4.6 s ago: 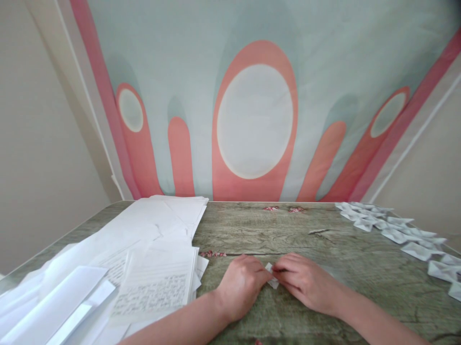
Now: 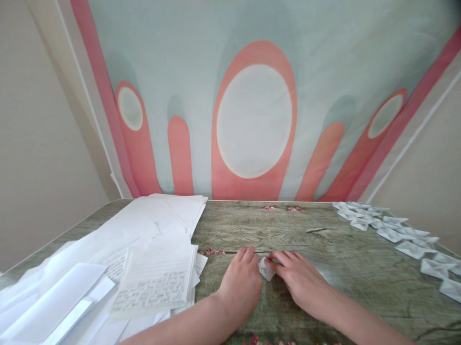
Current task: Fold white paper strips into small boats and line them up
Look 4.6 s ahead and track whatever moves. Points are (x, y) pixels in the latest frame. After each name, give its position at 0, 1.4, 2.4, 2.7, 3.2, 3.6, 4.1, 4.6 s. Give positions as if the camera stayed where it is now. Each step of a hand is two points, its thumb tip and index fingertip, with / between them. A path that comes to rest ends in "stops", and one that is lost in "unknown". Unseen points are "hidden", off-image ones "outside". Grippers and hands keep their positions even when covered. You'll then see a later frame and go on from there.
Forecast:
left hand: (260, 281)/(258, 271) (258, 263)/(257, 267) (260, 266)/(264, 264) (258, 268)/(261, 270) (259, 272)/(261, 273) (263, 275)/(262, 277) (264, 272)/(266, 274) (262, 267)/(260, 270)
right hand: (281, 273)/(266, 269) (273, 270)/(264, 265) (279, 269)/(273, 269) (279, 269)/(272, 270) (276, 269)/(276, 276) (277, 273)/(277, 282) (276, 271)/(279, 281) (276, 266)/(281, 275)

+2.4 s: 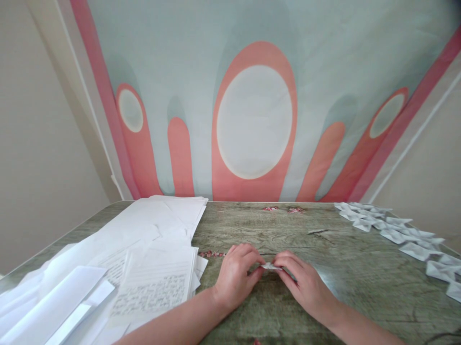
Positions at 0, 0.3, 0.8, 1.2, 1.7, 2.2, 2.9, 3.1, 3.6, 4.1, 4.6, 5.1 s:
left hand: (261, 269)/(265, 267) (259, 271)/(262, 273) (260, 275)/(262, 276) (265, 278)/(263, 281) (266, 275)/(267, 277) (263, 270)/(262, 273) (266, 268)/(260, 270) stops
right hand: (280, 272)/(274, 272) (280, 272)/(273, 273) (278, 271)/(278, 279) (278, 276)/(279, 285) (278, 273)/(281, 285) (277, 269)/(283, 278) (274, 264)/(279, 274) (274, 265)/(278, 273) (274, 266)/(279, 273) (274, 267)/(278, 270) (277, 277)/(272, 281) (276, 282)/(271, 281)

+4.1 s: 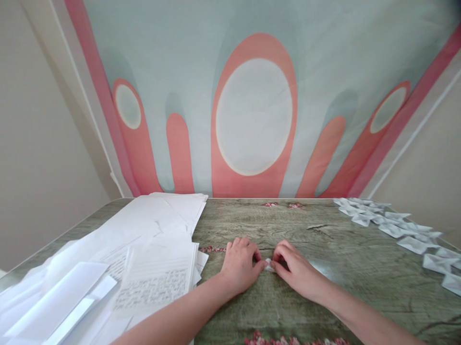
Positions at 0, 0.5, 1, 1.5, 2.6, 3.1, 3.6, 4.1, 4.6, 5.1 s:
right hand: (274, 262)/(277, 264) (276, 271)/(271, 275) (275, 276)/(270, 275) (275, 277)/(270, 273) (288, 279)/(275, 279) (286, 275)/(277, 276) stops

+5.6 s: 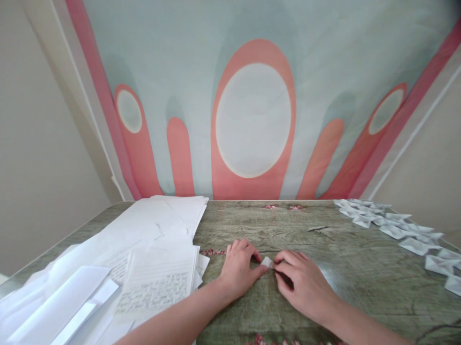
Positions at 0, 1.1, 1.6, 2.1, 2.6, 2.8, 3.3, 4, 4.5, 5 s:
left hand: (266, 268)/(259, 263) (266, 271)/(264, 270) (269, 268)/(270, 272) (264, 262)/(264, 268) (267, 263)/(264, 269) (266, 262)/(263, 267) (266, 264)/(262, 268) (268, 269)/(267, 275) (267, 266)/(265, 268) (266, 262)/(264, 263)
right hand: (282, 272)/(276, 277) (273, 269)/(277, 273) (273, 266)/(275, 272) (273, 262)/(278, 274) (271, 266)/(279, 278) (273, 265)/(285, 280) (273, 264)/(273, 272) (274, 267)/(276, 277) (277, 261)/(277, 269) (275, 260)/(279, 270)

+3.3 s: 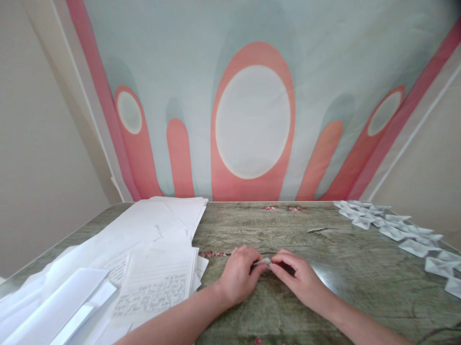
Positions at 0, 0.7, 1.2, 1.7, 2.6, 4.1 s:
small white folded paper boat: (264, 262) (270, 271) (270, 263) (269, 260) (268, 268) (266, 258)
left hand: (265, 266)/(261, 270) (268, 271)/(267, 277) (267, 268)/(264, 270) (265, 264)/(263, 265) (261, 266)/(263, 267) (260, 256)/(264, 261)
right hand: (272, 266)/(272, 274) (274, 269)/(275, 279) (276, 263)/(276, 271) (274, 262)/(278, 272) (270, 274)/(266, 267) (279, 255)/(278, 260)

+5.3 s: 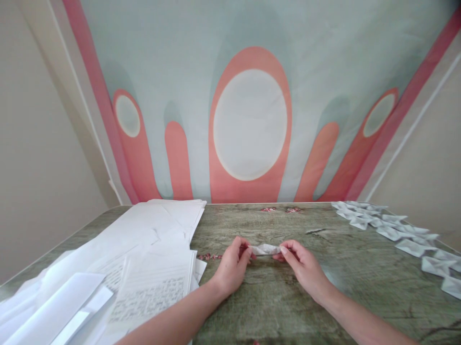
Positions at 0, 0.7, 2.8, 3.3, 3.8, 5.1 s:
small white folded paper boat: (265, 251) (264, 261) (263, 265) (263, 264) (260, 272) (270, 292)
left hand: (252, 249)/(252, 253) (262, 269)/(261, 261) unknown
right hand: (282, 248)/(280, 252) (272, 269)/(270, 259) (270, 270)/(272, 274) (271, 270)/(273, 274) (271, 283)/(268, 282) (289, 297)/(281, 295)

